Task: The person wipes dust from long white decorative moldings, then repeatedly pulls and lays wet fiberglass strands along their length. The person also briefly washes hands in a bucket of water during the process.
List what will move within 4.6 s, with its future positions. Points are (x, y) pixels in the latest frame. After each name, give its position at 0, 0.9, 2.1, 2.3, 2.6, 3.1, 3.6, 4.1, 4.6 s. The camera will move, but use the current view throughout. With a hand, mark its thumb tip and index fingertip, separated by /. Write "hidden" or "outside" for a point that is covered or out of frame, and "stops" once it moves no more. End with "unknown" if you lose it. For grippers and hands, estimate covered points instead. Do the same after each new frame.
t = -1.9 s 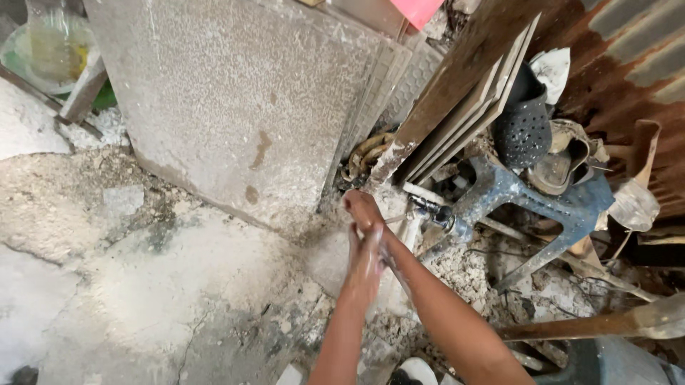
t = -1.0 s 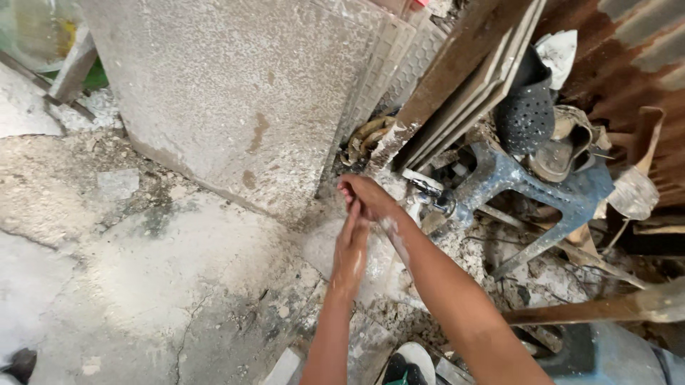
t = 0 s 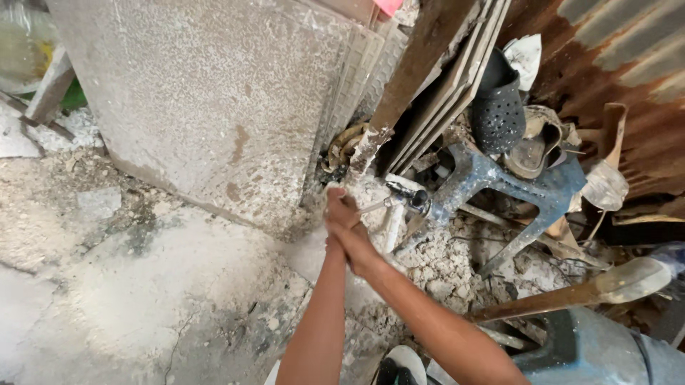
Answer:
left hand: (350, 188)/(345, 185) (424, 219)/(410, 221) unknown
right hand: (321, 216)/(330, 206) (339, 191)/(316, 203) unknown

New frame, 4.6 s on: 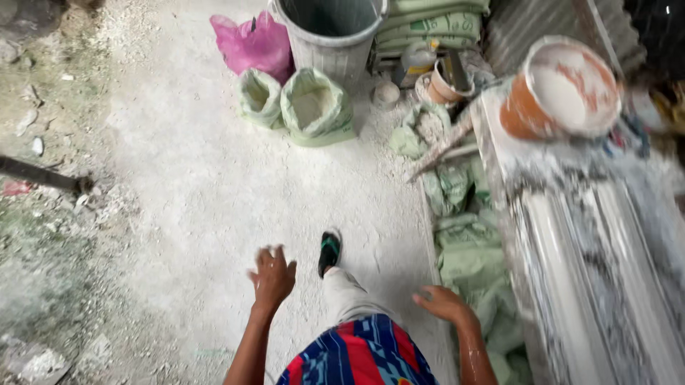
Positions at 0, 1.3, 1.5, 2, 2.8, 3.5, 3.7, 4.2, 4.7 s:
bundle of white fiberglass strands: hidden (335, 58) (335, 58) (340, 68) outside outside outside outside outside
left hand: (295, 251)/(269, 236) (330, 68)/(320, 63) (337, 88)/(325, 74) (330, 87)/(334, 86) outside outside outside outside outside
right hand: (405, 294)/(417, 282) (356, 64)/(353, 59) (357, 73)/(355, 70) (358, 94)/(354, 91) outside outside outside outside (395, 10)/outside

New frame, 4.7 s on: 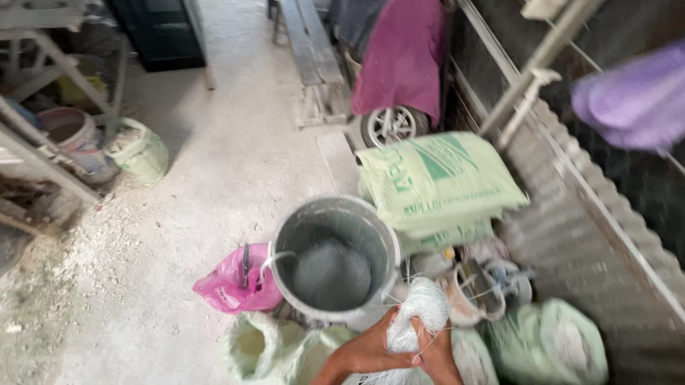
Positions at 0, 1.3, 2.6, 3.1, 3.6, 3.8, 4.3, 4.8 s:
left hand: (418, 353)/(405, 300) outside outside outside outside outside outside outside

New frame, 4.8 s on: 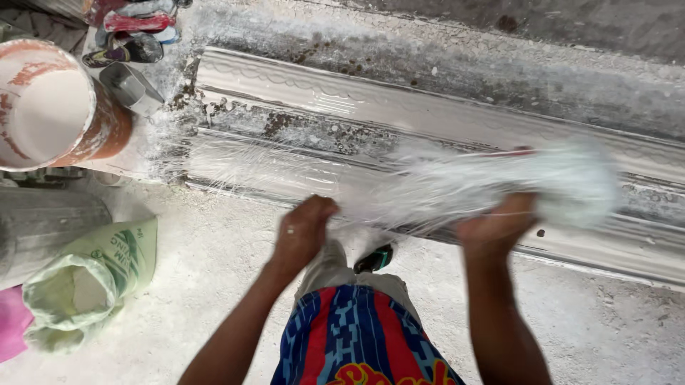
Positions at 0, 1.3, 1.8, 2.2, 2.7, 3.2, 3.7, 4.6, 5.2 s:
bundle of white fiberglass strands: (519, 182) (652, 236) (619, 247) (583, 236) (605, 232) (682, 253) outside outside outside
left hand: (330, 206)/(336, 206) (364, 204)/(365, 199) (401, 223)/(402, 224) (475, 257)/(472, 246) (493, 249)/(491, 228) (492, 237)/(484, 217) (499, 233)/(491, 218) (596, 265)/(592, 268) (572, 255)/(576, 254)
right hand: (550, 219)/(525, 183) outside/(657, 242) (633, 265)/(636, 244) (592, 232)/(590, 222) (622, 236)/(608, 231) outside/(677, 240) outside outside outside

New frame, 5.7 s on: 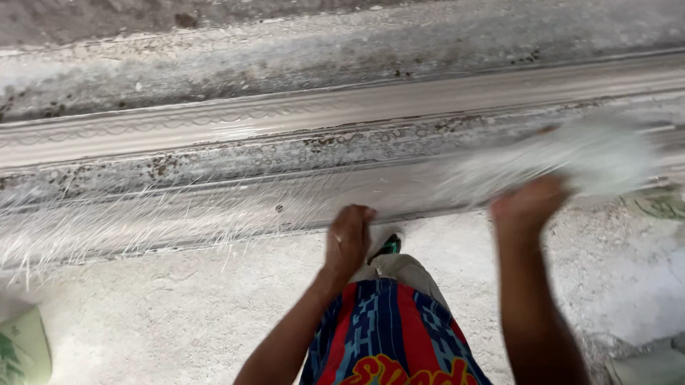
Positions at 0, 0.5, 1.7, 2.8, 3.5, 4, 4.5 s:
bundle of white fiberglass strands: (562, 160) (533, 170) outside outside outside outside outside
left hand: (364, 217)/(368, 219) (398, 215)/(402, 216) (438, 198)/(429, 199) (487, 195)/(492, 194) (510, 187)/(497, 175) (540, 185)/(527, 176) (584, 178)/(571, 182)
right hand: (556, 159)/(543, 159) (545, 162)/(531, 164) outside/(678, 127) outside outside outside outside

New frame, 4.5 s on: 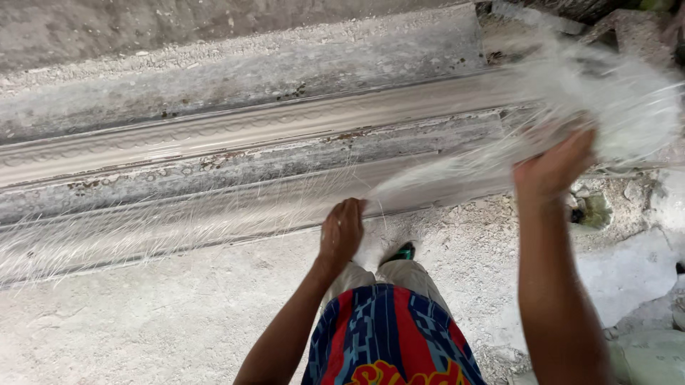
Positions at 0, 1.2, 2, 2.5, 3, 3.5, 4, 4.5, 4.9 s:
bundle of white fiberglass strands: (594, 112) (588, 109) (605, 120) (619, 118) (679, 84) (646, 115) (619, 134) outside (681, 98)
left hand: (360, 204)/(359, 207) (328, 208)/(314, 208) (352, 188)/(351, 192) (398, 185)/(390, 185) (434, 195)/(434, 196) (485, 191)/(489, 192) (553, 189)/(547, 191) (542, 177)/(540, 179) (557, 165)/(554, 168)
right hand: (573, 128)/(551, 129) (589, 119)/(577, 125) (608, 131)/(586, 121) (625, 133)/(599, 135) (670, 101)/(643, 102) (643, 119)/(619, 120) (621, 138)/(600, 137) outside outside/(667, 96)

